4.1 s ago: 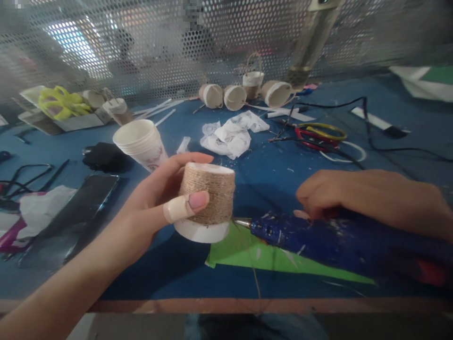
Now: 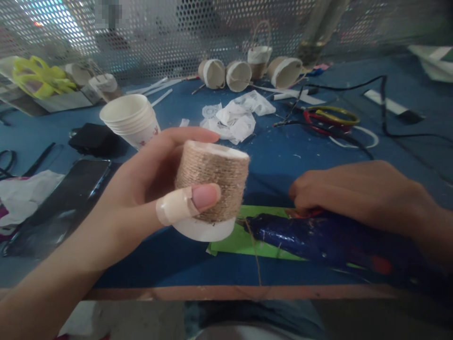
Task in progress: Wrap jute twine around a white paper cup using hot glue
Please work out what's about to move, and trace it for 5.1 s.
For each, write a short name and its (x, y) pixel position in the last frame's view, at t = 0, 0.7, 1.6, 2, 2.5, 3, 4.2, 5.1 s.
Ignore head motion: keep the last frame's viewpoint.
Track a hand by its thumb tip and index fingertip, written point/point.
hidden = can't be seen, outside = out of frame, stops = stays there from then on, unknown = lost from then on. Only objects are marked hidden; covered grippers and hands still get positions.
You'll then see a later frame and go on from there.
twine-wrapped white paper cup: (211, 190) (204, 179) (211, 184) (213, 186) (212, 186) (214, 183) (217, 188) (213, 181)
blue hot glue gun: (338, 244) (332, 240) (331, 244) (328, 243) (326, 243) (326, 243) (319, 241) (318, 239)
jute twine strand: (256, 254) (258, 252) (280, 256) hidden (280, 254) hidden (270, 252) (270, 254)
left hand: (223, 189)/(220, 143) (200, 167)/(205, 131) (222, 191)/(216, 128) unknown
right hand: (307, 217)/(300, 217) (296, 215)/(299, 217) (294, 212)/(298, 217) (292, 220)/(293, 216) (290, 222)/(291, 216) (293, 222)/(293, 217) (290, 216)/(293, 218) (302, 208)/(291, 217)

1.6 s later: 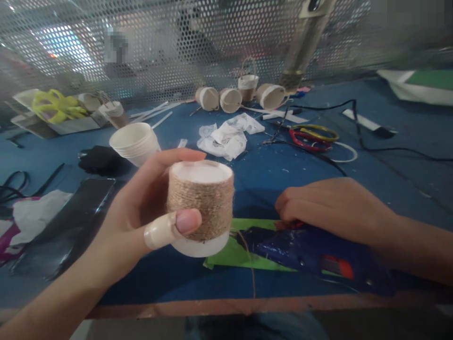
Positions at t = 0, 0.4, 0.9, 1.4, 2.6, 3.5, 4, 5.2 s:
twine-wrapped white paper cup: (201, 207) (202, 209) (202, 208) (203, 206) (208, 208) (204, 203) (210, 211) (213, 218)
blue hot glue gun: (315, 255) (314, 254) (313, 254) (312, 254) (305, 252) (305, 251) (303, 245) (305, 239)
left hand: (209, 212)/(205, 161) (210, 226)/(205, 165) (208, 222)/(203, 162) (217, 223)/(208, 160) (213, 221)/(210, 169) (219, 226)/(212, 161) (227, 237)/(220, 173) (219, 246)/(227, 181)
right hand: (283, 225)/(286, 229) (282, 233)/(282, 229) (281, 235)/(281, 228) (283, 235)/(282, 230) (280, 229)/(282, 231) (290, 220)/(279, 230) (291, 214)/(287, 228) (292, 208)/(276, 217)

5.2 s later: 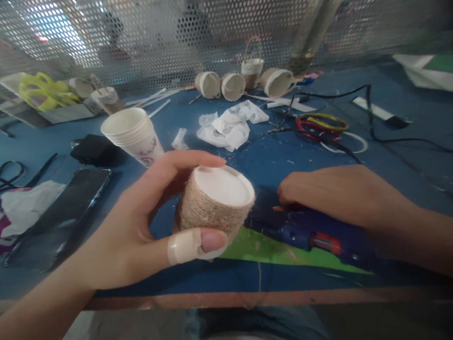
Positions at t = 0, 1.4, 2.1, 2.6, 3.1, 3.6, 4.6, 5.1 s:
twine-wrapped white paper cup: (214, 209) (213, 204) (207, 190) (207, 188) (209, 191) (200, 190) (212, 201) (209, 198)
blue hot glue gun: (311, 232) (312, 233) (310, 233) (311, 233) (311, 233) (311, 233) (318, 225) (315, 216)
jute twine strand: (258, 266) (253, 267) (251, 261) (252, 257) (256, 254) (263, 252) (266, 249) (281, 263)
left hand: (221, 239)/(231, 167) (223, 232)/(227, 166) (224, 213)/(214, 151) (227, 215)/(215, 152) (223, 214)/(215, 156) (208, 181)/(203, 150) (220, 224)/(221, 168) (213, 201)/(217, 164)
right hand: (297, 200)/(281, 210) (299, 200)/(285, 212) (295, 206)/(280, 211) (294, 210)/(285, 213) (294, 213)/(285, 215) (291, 215)/(279, 213) (298, 211)/(301, 209) (298, 205)/(307, 203)

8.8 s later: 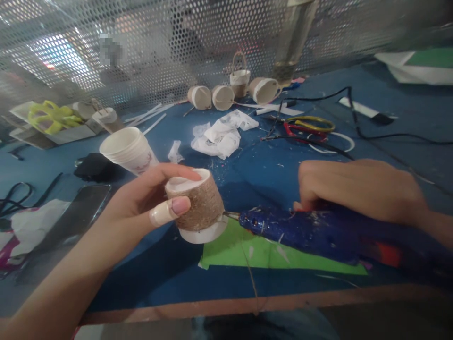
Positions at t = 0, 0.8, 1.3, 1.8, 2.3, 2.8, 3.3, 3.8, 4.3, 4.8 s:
blue hot glue gun: hidden (318, 240) (319, 240) (319, 234) (329, 245) (329, 238) (330, 238) (333, 242) (335, 249) (338, 241)
jute twine strand: (247, 260) (256, 269) (255, 268) (244, 263) (248, 262) (247, 261) (245, 266) (242, 265) (244, 263) (239, 260)
left hand: (192, 195)/(199, 180) (210, 213)/(214, 194) (210, 209)/(213, 191) (203, 197)/(206, 183) (201, 196)/(206, 183) (201, 191)/(201, 183) (200, 189)/(202, 184) (198, 186)/(201, 182) (198, 184)/(201, 181) (183, 179)/(193, 173)

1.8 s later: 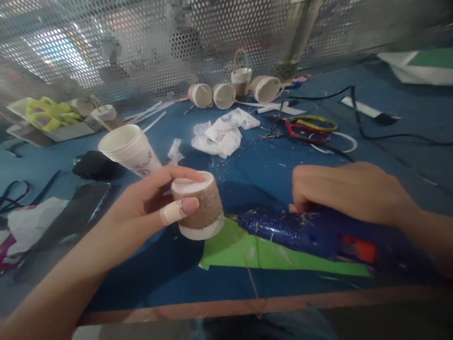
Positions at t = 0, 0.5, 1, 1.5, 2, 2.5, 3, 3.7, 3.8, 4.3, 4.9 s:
twine-wrapped white paper cup: (199, 205) (201, 207) (201, 207) (200, 209) (198, 212) (198, 210) (196, 207) (184, 200) (183, 201) (199, 205) (198, 203)
blue hot glue gun: (322, 235) (333, 246) (333, 239) (334, 239) (337, 243) (340, 250) (343, 242) (273, 213) (266, 212) (265, 218) (265, 218)
jute twine strand: (247, 264) (251, 264) (251, 262) (248, 268) (245, 267) (247, 265) (242, 262) (235, 256) (233, 255) (253, 239) (254, 224)
left hand: (205, 196)/(208, 182) (203, 195)/(207, 182) (204, 190)/(203, 182) (203, 188)/(203, 183) (201, 185)/(203, 180) (200, 183)/(203, 180) (185, 177)/(194, 172) (167, 172)/(183, 165) (167, 174)/(184, 166) (176, 209)/(185, 179) (172, 194)/(182, 173)
right hand: (297, 203)/(310, 214) (297, 206)/(302, 219) (303, 202)/(309, 214) (306, 203)/(315, 216) (294, 199)/(317, 218) (304, 203)/(321, 224) (305, 187)/(325, 217) (267, 254)/(237, 186) (269, 263)/(234, 189) (295, 334)/(289, 288) (271, 221)/(276, 236)

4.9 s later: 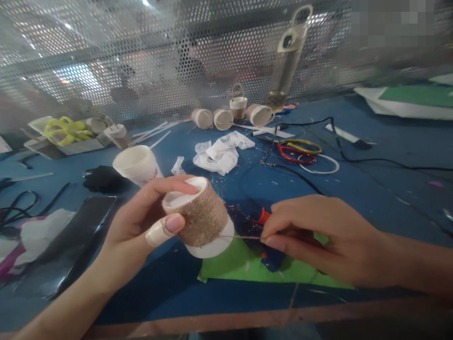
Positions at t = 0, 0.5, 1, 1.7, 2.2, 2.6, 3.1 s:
twine-wrapped white paper cup: (200, 217) (206, 229) (210, 235) (214, 240) (213, 239) (209, 231) (207, 229)
left hand: (178, 209)/(188, 192) (178, 222)/(193, 204) (188, 229)/(205, 210) (221, 256)/(233, 229) (218, 250)/(223, 226) (214, 241)/(217, 216) (212, 234)/(217, 212)
right hand: (260, 234)/(266, 249) (260, 227)/(265, 242) (262, 227)/(267, 242) (260, 226)/(272, 244) (260, 227)/(273, 246) (261, 227)/(273, 244) (263, 223)/(274, 241)

